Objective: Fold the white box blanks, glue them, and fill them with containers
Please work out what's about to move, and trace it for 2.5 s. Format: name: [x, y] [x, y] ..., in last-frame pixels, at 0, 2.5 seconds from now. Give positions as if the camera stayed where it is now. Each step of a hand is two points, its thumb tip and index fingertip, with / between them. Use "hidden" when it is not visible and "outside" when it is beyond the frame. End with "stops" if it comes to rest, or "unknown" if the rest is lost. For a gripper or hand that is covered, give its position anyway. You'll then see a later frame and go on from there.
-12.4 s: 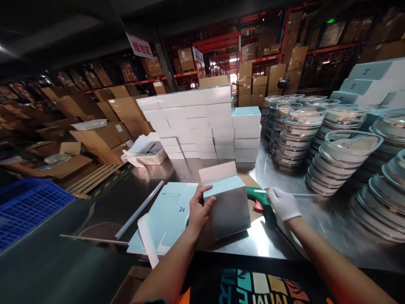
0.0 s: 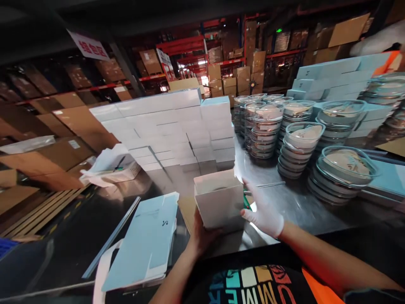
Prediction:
white and pale blue box: [220, 203] [211, 209]
left hand: [219, 226]/[201, 204] [197, 203]/[197, 194]
right hand: [240, 208]/[242, 177] [218, 183]/[214, 179]

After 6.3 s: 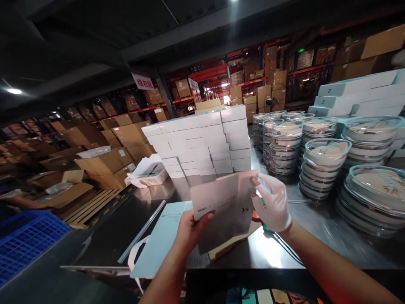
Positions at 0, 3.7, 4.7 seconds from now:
white and pale blue box: [225, 209] [221, 217] [230, 224]
left hand: [214, 212]/[211, 218] [214, 204]/[207, 196] [219, 212]/[216, 202]

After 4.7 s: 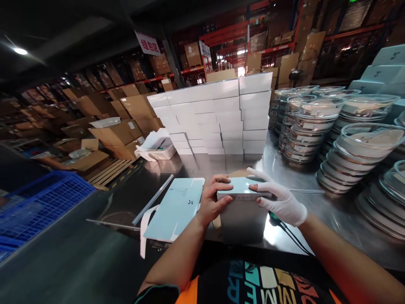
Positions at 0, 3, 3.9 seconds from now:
white and pale blue box: [243, 209] [314, 183] [240, 198]
round container with clear lid: [399, 177] outside hidden
left hand: [233, 197]/[229, 185] [281, 204]/[269, 176] [232, 203]/[227, 196]
right hand: [256, 198]/[250, 189] outside [257, 192]/[259, 171]

